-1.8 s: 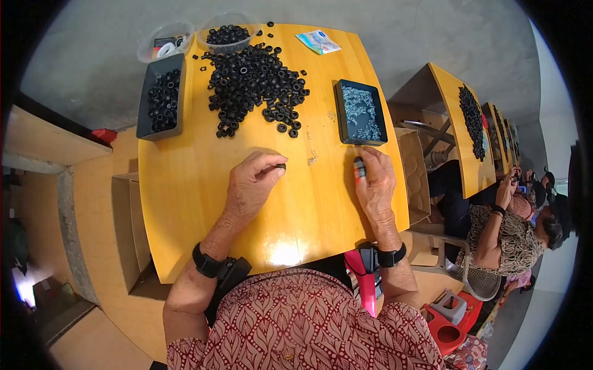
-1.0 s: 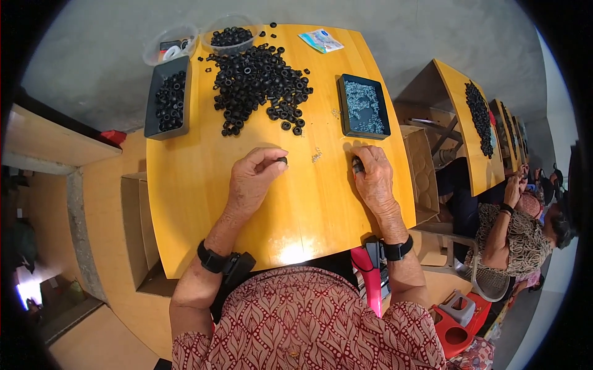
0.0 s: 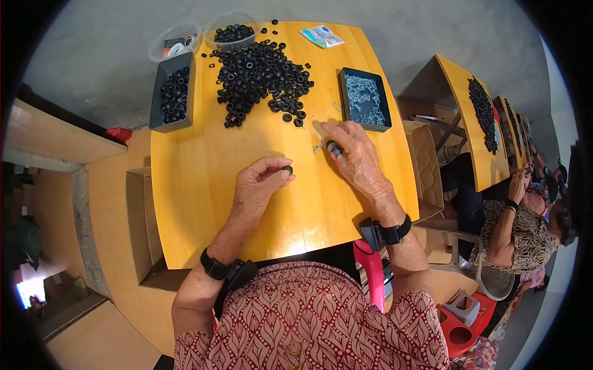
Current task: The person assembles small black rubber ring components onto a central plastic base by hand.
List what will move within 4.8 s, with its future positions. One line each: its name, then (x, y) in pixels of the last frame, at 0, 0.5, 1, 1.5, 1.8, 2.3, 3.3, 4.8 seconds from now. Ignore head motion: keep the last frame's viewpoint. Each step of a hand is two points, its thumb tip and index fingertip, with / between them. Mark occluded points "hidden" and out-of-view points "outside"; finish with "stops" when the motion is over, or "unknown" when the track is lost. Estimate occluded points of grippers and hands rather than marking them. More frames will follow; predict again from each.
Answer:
black rubber ring: (287, 169) (288, 170) (310, 177) (318, 187) (315, 188) (306, 188) (277, 172) (279, 171)
left hand: (286, 174)/(288, 164) (286, 175)/(287, 162) (306, 183)/(309, 168) (315, 195)/(319, 179) (311, 195)/(315, 181) (301, 194)/(304, 181) (273, 177)/(276, 166) (276, 176)/(279, 166)
right hand: (335, 146)/(328, 129) (327, 152)/(327, 145) (333, 187)/(332, 176) (331, 198)/(331, 184) (325, 203)/(324, 188) (320, 208)/(318, 187) (294, 95)/(288, 85) (282, 96)/(282, 87)

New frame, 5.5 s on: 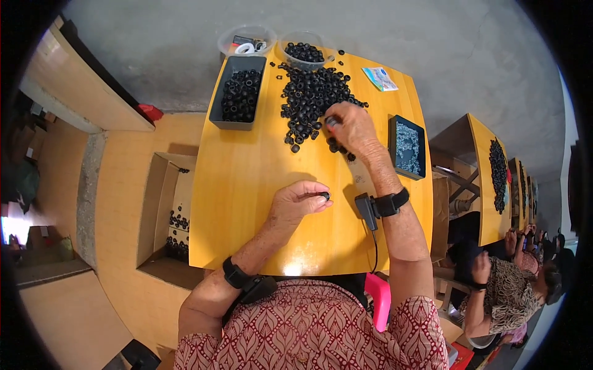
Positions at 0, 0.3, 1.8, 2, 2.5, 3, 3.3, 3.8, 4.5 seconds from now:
black rubber ring: (325, 195) (325, 195) (337, 199) (338, 199) (337, 198) (335, 199) (335, 200) (338, 202) (347, 214)
small black plastic insert: hidden hidden (345, 204) (344, 204) (347, 209) (348, 209) (349, 210) (349, 212) (361, 217)
left hand: (322, 199)/(326, 190) (321, 199)/(325, 190) (336, 205)/(336, 192) (335, 204)/(336, 193) (339, 206)/(338, 193) (339, 208)/(337, 193) (339, 209)/(337, 194) (340, 211)/(340, 195) (344, 218)/(350, 208)
right hand: (333, 123)/(331, 115) (332, 122)/(330, 116) (347, 215)/(352, 202) (346, 215)/(352, 203) (348, 220)/(356, 209) (349, 220)/(355, 209) (350, 220)/(355, 207) (350, 221)/(356, 208) (363, 224)/(368, 214)

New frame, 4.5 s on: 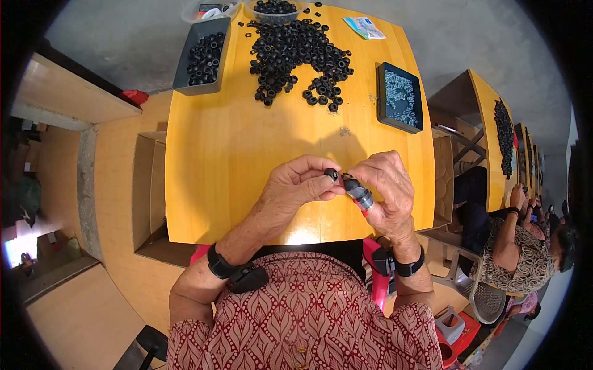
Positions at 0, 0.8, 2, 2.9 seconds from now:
right hand: (350, 184)/(354, 172) (350, 194)/(345, 176) (339, 200)/(339, 175) (331, 187)/(336, 165)

